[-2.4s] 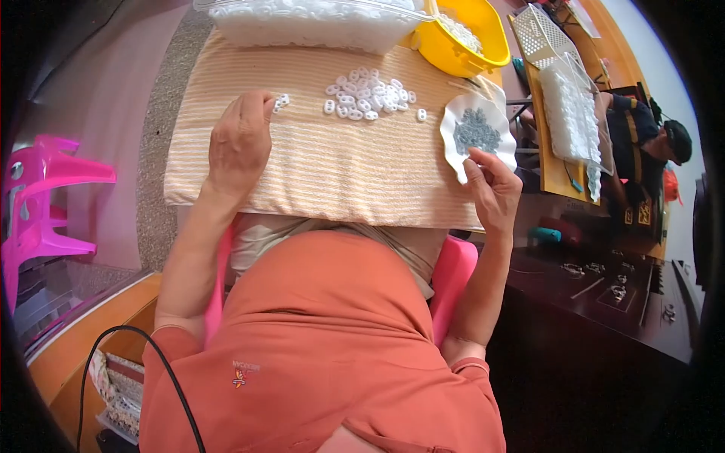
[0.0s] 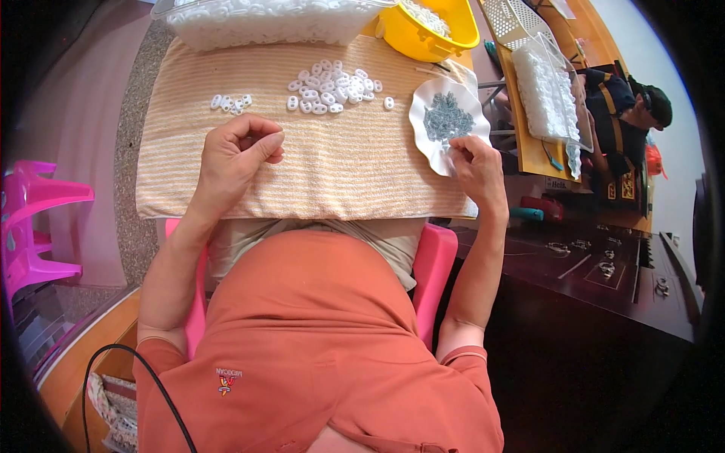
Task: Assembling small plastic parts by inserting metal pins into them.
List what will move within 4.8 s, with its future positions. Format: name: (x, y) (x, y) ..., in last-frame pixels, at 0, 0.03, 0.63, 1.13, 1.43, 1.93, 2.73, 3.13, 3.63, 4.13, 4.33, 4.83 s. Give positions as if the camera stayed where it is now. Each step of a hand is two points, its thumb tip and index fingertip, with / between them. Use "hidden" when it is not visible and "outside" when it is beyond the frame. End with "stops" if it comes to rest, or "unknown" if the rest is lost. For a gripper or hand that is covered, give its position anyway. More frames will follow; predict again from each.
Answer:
tiny metal spring pin: hidden hidden (452, 141) (339, 172) (332, 169) hidden hidden hidden hidden hidden hidden hidden
left hand: (278, 136)/(279, 134) (278, 137)/(279, 134) (302, 162)/(306, 155) (331, 186)/(339, 185) (327, 174)/(334, 181) (328, 176)/(334, 187) (329, 177)/(332, 184) (327, 174)/(331, 183) (330, 180)/(331, 186) (326, 187)/(323, 182) (326, 185)/(323, 184) (326, 180)/(324, 184)
right hand: (457, 150)/(457, 142) (457, 150)/(457, 142) (454, 147)/(454, 141) (347, 178)/(342, 170) (339, 179)/(333, 174) (343, 181)/(335, 176) (340, 181)/(339, 182) (339, 180)/(337, 177) (342, 176)/(337, 184) (345, 179)/(337, 183) (340, 182)/(333, 182) (416, 145)/(419, 141)

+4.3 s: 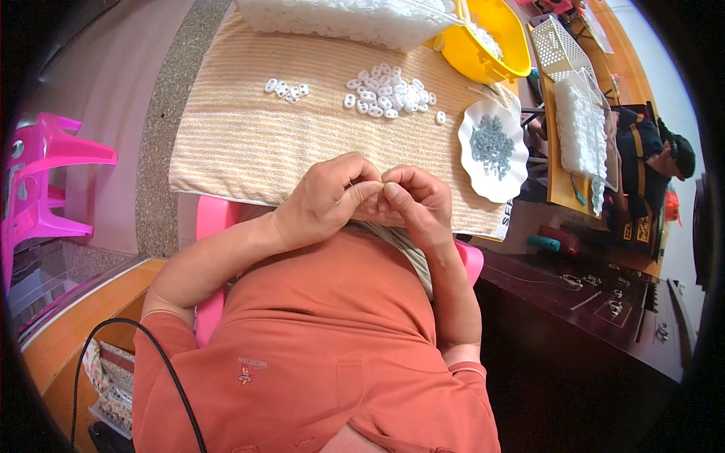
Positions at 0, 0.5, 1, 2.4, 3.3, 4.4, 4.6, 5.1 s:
left hand: (375, 188)/(371, 187) (375, 183)/(372, 187) (377, 187)/(375, 191) (372, 175)/(380, 168) (374, 177)/(379, 171) (375, 182)/(381, 175) stops
right hand: (388, 187)/(380, 186) (462, 163)/(466, 159) (481, 173)/(484, 164) (395, 180)/(393, 177) (389, 183)/(389, 182) (390, 183)/(386, 183) stops

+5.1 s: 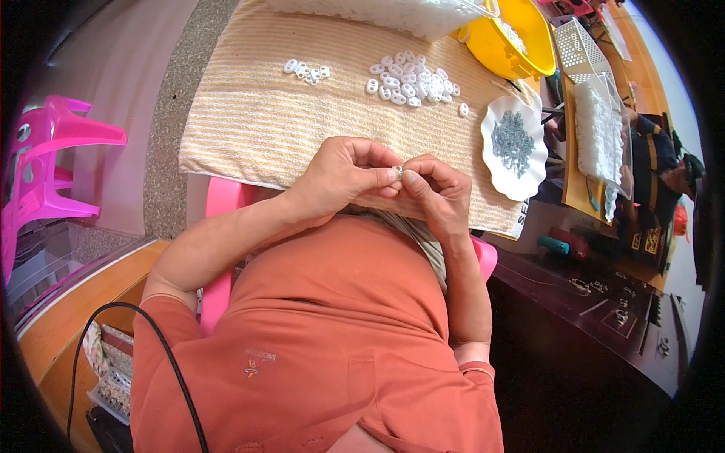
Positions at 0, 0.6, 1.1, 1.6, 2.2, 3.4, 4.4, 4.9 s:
white oval two-hole plastic shell: (415, 102) (415, 102) (415, 102) (415, 102) (415, 102) (415, 102) (420, 106) (421, 129)
left hand: (394, 171)/(400, 167) (395, 175)/(401, 167) (395, 175)/(401, 170) (396, 172)/(401, 166) (389, 161)/(395, 155) (389, 161)/(392, 153) unknown
right hand: (406, 173)/(402, 174) (409, 172)/(401, 177) (407, 171)/(400, 183) (411, 172)/(401, 177) (428, 142)/(427, 135) (431, 120)/(430, 116) (431, 115)/(430, 107) (429, 135)/(426, 127)

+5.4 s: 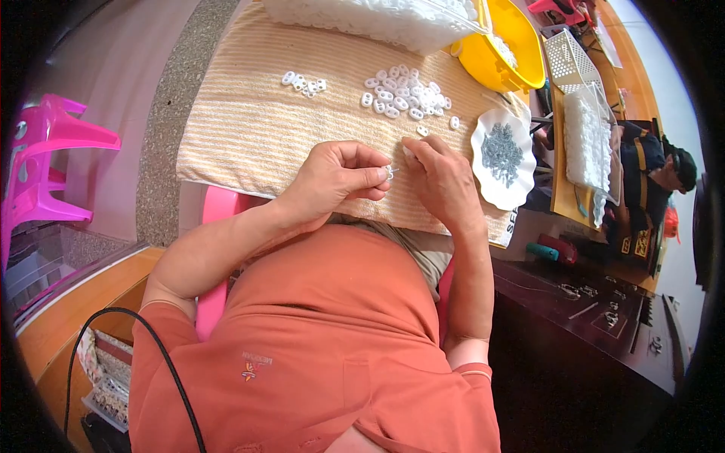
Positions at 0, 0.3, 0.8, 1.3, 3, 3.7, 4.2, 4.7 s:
white oval two-hole plastic shell: (408, 149) (415, 153) (410, 164) (407, 168) (403, 170) (398, 173) stops
right hand: (417, 158)/(411, 148) (417, 165)/(417, 145) (409, 173)/(406, 154) (409, 177)/(404, 157) (403, 180)/(400, 160) (399, 184)/(395, 164) stops

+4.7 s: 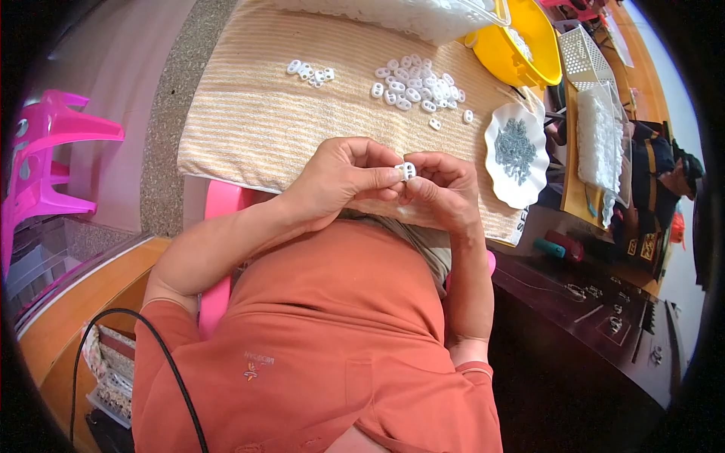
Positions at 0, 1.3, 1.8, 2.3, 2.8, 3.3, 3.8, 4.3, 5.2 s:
white oval two-hole plastic shell: (409, 171) (406, 176) (406, 178) (406, 181) (404, 182) (439, 163) hidden hidden hidden
small white plastic insert: (435, 123) (435, 123) (435, 123) (435, 123) (435, 123) (435, 123) (435, 123) (433, 125) (400, 174)
left hand: (396, 174)/(401, 164) (390, 173)/(397, 167) (392, 174)/(396, 168) (396, 179)/(393, 176) (398, 183)/(394, 182) (398, 175)/(399, 176) (396, 171)/(396, 172) (396, 174)/(395, 174) (394, 177)/(398, 163)
right hand: (411, 183)/(404, 159) (410, 188)/(405, 163) (406, 191)/(406, 165) (408, 194)/(404, 167) (404, 198)/(403, 170) (439, 169)/(443, 157) (536, 80)/(544, 72) (439, 133)/(440, 122) (406, 182)/(401, 174)

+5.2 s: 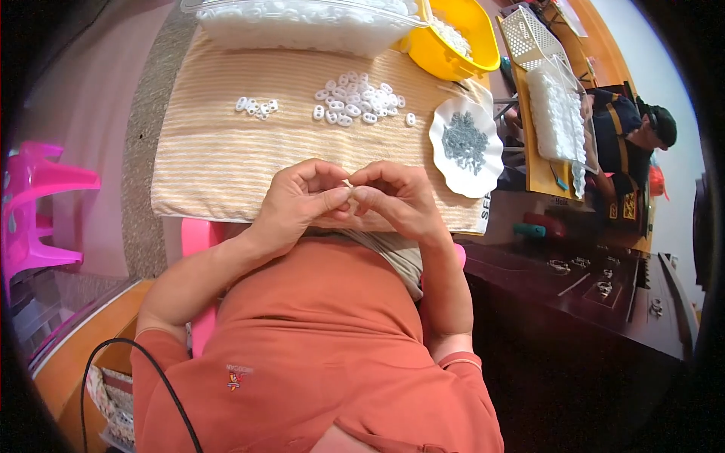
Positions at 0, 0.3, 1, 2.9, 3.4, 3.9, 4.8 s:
small white plastic insert: (348, 187) (350, 190) (354, 198) stops
left hand: (344, 190)/(347, 177) (348, 195)/(353, 183) (349, 203)/(353, 196) stops
right hand: (357, 193)/(352, 186) (356, 191)/(354, 188) (478, 167)/(479, 159) (463, 166)/(465, 160) (463, 171)/(462, 165) (463, 177)/(462, 168) (468, 171)/(467, 166)

